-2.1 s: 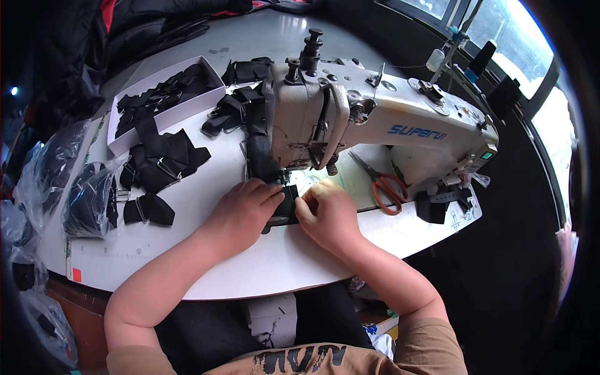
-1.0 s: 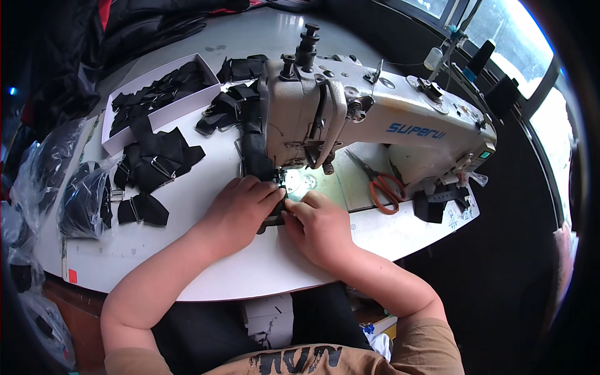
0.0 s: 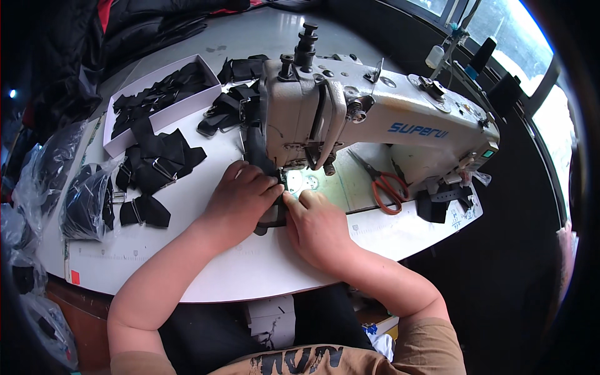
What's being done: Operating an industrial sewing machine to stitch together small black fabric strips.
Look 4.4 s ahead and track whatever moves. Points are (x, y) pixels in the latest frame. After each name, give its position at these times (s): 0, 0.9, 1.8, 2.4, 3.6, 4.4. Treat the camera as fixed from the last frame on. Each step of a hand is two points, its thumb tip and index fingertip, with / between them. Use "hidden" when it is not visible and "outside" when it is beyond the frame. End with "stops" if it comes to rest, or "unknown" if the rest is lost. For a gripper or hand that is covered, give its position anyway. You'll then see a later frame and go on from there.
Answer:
black fabric strip with metal buckle: (277, 195) (260, 172) stops
black fabric strip with metal buckle: (144, 211) (160, 211) (257, 211) (272, 216) (279, 206) (285, 206)
left hand: (260, 201)/(276, 187) (160, 190)/(165, 185) (247, 199)/(246, 189) (256, 206)/(271, 207) (267, 221)/(265, 208) (265, 223)/(278, 200)
right hand: (292, 216)/(286, 195) (298, 209)/(290, 192) (270, 236)/(265, 212) (276, 212)/(285, 202) (285, 210)/(292, 195) (294, 209)/(296, 194)

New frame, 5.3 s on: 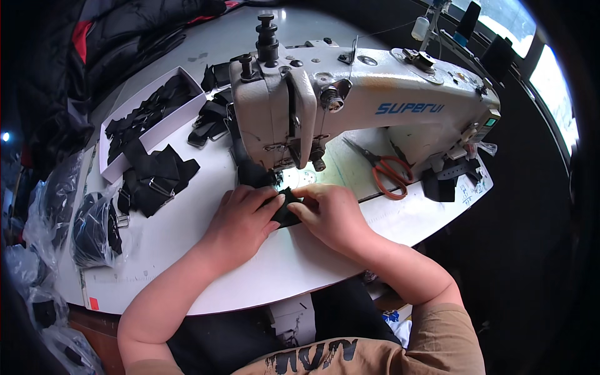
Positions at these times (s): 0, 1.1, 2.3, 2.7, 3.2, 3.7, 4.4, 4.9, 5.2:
black fabric strip with metal buckle: (286, 207) (278, 206) (274, 196) (252, 174) stops
black fabric strip with metal buckle: (157, 187) (157, 187) (157, 187) (157, 187) (160, 181) (262, 223) (263, 223) (277, 212) (282, 214)
left hand: (272, 228)/(279, 200) (270, 220)/(276, 195) (264, 208)/(272, 191) (244, 199)/(246, 191) (166, 188)/(153, 180) (264, 213)/(273, 202) (254, 204)/(255, 189) (260, 198)/(269, 204) (272, 205)/(275, 204)
right hand: (294, 207)/(296, 193) (291, 215)/(287, 203) (300, 211)/(284, 192) (307, 207)/(294, 196) (305, 205)/(291, 196) (286, 235)/(271, 226) (283, 245)/(283, 237) (283, 210)/(290, 206) (286, 205)/(297, 206)

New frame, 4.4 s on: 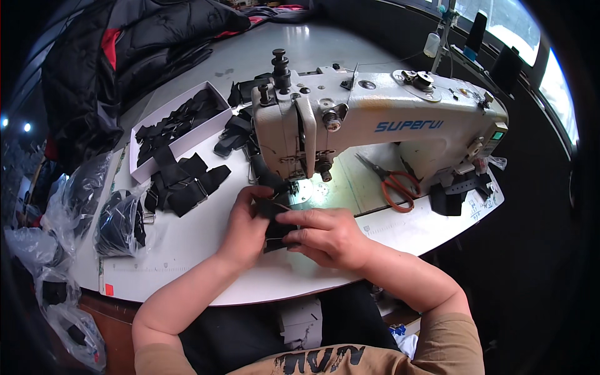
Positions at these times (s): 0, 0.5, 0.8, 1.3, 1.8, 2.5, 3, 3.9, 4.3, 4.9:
black fabric strip with metal buckle: (277, 225) (290, 216) (293, 218) (288, 227) (286, 231) (286, 230) (280, 226) (294, 221) (296, 217) (297, 212)
left hand: (271, 210)/(273, 197) (277, 205)/(285, 211) (287, 211)/(290, 212) (284, 212)/(286, 213) (285, 209)/(286, 215) (280, 207)/(282, 216) (279, 202)/(280, 210) (285, 222)/(292, 212) (284, 220)/(294, 208) (282, 221)/(294, 205)
right hand: (294, 247)/(294, 240) (297, 217)/(304, 213) (299, 212)/(309, 214) (298, 215)/(299, 214) (301, 217)/(296, 205) (301, 220)/(294, 206) (301, 226)/(295, 214) (302, 232)/(301, 221) (322, 217)/(304, 204) (318, 216)/(306, 197)

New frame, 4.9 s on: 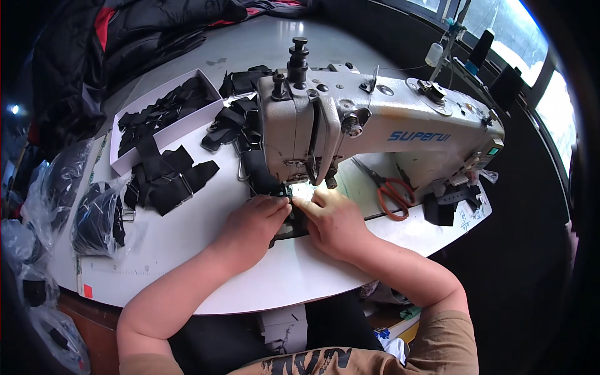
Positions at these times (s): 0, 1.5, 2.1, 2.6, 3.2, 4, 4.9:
black fabric strip with metal buckle: (289, 216) (287, 209) (266, 186) stops
black fabric strip with metal buckle: (185, 186) (185, 186) (188, 185) (191, 184) (194, 191) (192, 198) (275, 218)
left hand: (272, 224)/(285, 207) (268, 222)/(283, 211) (204, 174)/(212, 169) (190, 187)/(184, 176) (194, 185)/(187, 176) (197, 197)/(183, 189) (274, 220)/(275, 206)
right hand: (310, 220)/(298, 199) (311, 225)/(292, 206) (316, 214)/(301, 207) (308, 215)/(300, 206) (308, 214)/(295, 205) (309, 214)/(295, 205) (290, 245)/(277, 240)

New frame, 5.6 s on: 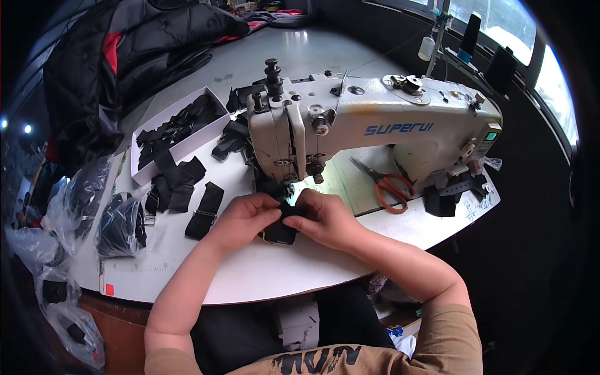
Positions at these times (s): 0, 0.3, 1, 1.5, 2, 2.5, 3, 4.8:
right hand: (287, 220)/(295, 213) (290, 215)/(290, 207) (289, 216)/(294, 210) (291, 216)/(299, 217) (291, 218)/(292, 212) (292, 219)/(295, 213) (295, 222)/(286, 213) (302, 233)/(302, 227)

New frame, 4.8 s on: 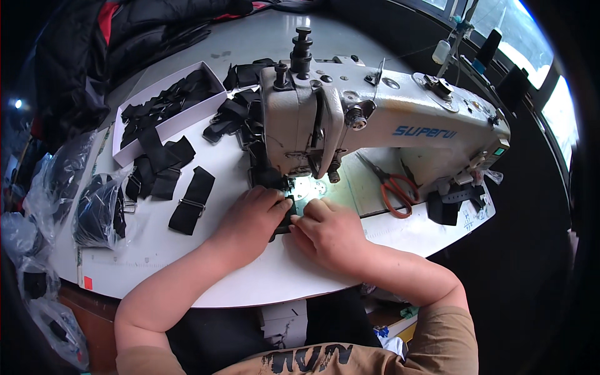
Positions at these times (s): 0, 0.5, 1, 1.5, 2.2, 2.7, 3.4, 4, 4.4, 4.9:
black fabric strip with metal buckle: (286, 215) (285, 216) (287, 213) (287, 210) (291, 203) (288, 204) (283, 193) (270, 183) stops
black fabric strip with metal buckle: (191, 202) (191, 202) (191, 202) (191, 202) (191, 202) (191, 202) (191, 202) (193, 200) (224, 214) (267, 241)
left hand: (271, 220)/(286, 204) (274, 221)/(284, 205) (279, 221)/(285, 199) (278, 216)/(285, 196) (278, 217)/(283, 206) (277, 214)/(283, 204) (278, 213)/(281, 194) (188, 184)/(181, 185) (232, 214)/(213, 205) (259, 225)/(247, 214)
right hand: (299, 230)/(300, 224) (302, 228)/(298, 217) (303, 223)/(300, 209) (304, 222)/(300, 207) (320, 212)/(303, 203) (309, 219)/(296, 206) (311, 215)/(296, 196) (319, 203)/(307, 199) (300, 223)/(289, 215) (282, 285)/(274, 267)

